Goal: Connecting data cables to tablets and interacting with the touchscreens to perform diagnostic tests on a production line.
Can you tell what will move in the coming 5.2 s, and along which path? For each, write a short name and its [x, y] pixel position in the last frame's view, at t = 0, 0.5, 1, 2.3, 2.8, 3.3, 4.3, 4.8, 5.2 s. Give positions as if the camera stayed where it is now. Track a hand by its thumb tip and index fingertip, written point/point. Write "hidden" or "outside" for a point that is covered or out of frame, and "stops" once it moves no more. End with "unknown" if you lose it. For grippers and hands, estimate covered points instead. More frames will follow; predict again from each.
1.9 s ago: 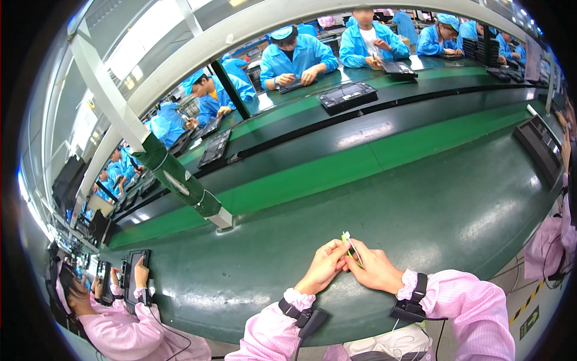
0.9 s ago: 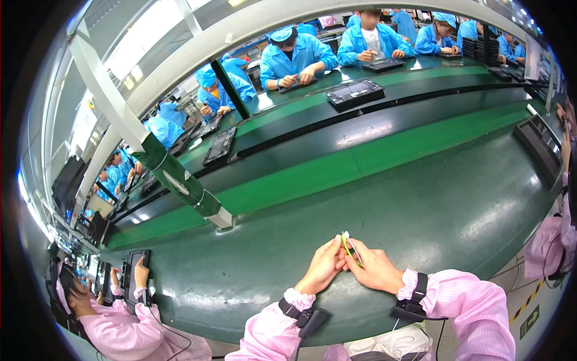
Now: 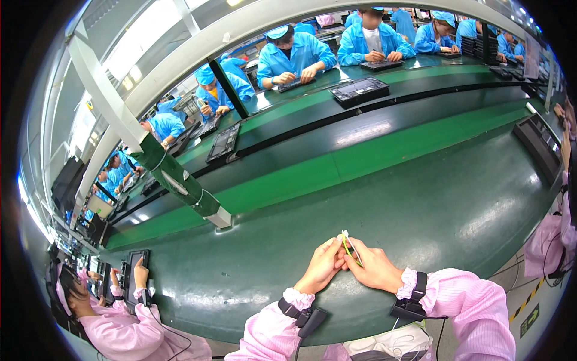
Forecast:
left hand: [339, 236]/[346, 247] [339, 236]/[344, 249] [343, 238]/[347, 248] [347, 243]/[349, 246] [353, 246]/[351, 247] [352, 246]/[350, 247] [346, 243]/[348, 247] [338, 235]/[343, 250] [339, 235]/[342, 250]

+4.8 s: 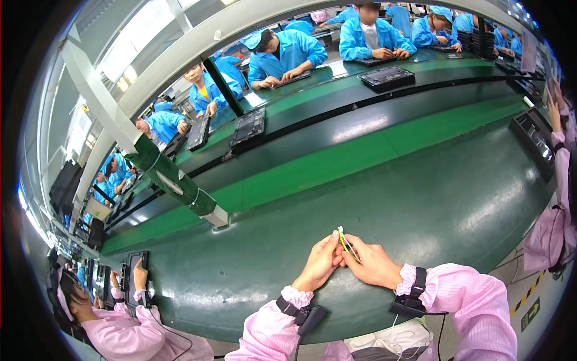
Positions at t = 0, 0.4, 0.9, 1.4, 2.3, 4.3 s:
left hand: [335, 231]/[341, 246] [336, 231]/[340, 246] [338, 234]/[343, 243] [339, 237]/[346, 243] [346, 237]/[350, 241] [356, 258]/[353, 256]

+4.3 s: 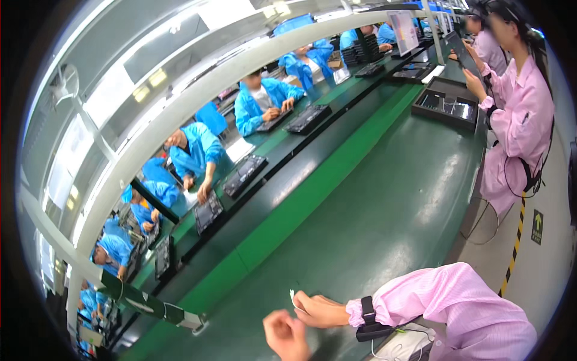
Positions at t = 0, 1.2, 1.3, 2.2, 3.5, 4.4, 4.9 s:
green and white data cables: [294, 301] [293, 306] [293, 306] [288, 307] [437, 267] [416, 273] [406, 288]
black foam tray: [447, 103] [447, 103] [447, 103] [447, 103] [381, 203] [294, 317] [302, 315]
black tablet with test menu: [448, 106] [448, 106] [448, 106] [448, 106] [353, 224] [266, 339] [269, 333]
black tablet with test menu: [463, 54] [463, 54] [463, 54] [463, 54] [413, 188] [303, 317] [321, 303]
left hand: [291, 320]/[292, 319] outside outside outside [343, 263]/[320, 246] outside/[283, 360] outside/[318, 349]
right hand: [298, 311]/[299, 302] [300, 317]/[303, 312] [300, 317]/[303, 313] [288, 318]/[299, 315] [433, 263]/[434, 275] [410, 266]/[416, 277] [401, 283]/[414, 292]

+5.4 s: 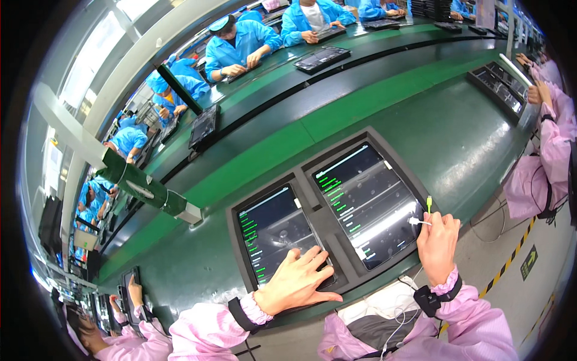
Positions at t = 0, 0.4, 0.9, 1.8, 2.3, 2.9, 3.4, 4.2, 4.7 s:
green and white data cables: [425, 217] [424, 216] [426, 193] [441, 206] [469, 218] [392, 285] [338, 313] [321, 311] [324, 309]
black tablet with test menu: [283, 238] [281, 240] [278, 242] [276, 237] [282, 246] [284, 260] stops
left hand: [338, 298]/[329, 267] [338, 297]/[332, 271] [341, 296]/[331, 272] [338, 294]/[316, 276] [350, 303]/[331, 280] [258, 226]/[246, 217] [257, 225]/[241, 210] [258, 227]/[239, 208] [266, 246]/[245, 214]
right hand: [428, 219]/[431, 224] [427, 221]/[431, 224] [422, 196]/[431, 215] [438, 202]/[439, 216] [468, 215]/[467, 227] [388, 291]/[397, 291] [325, 326]/[343, 323] [310, 320]/[324, 322] [318, 315]/[333, 314]

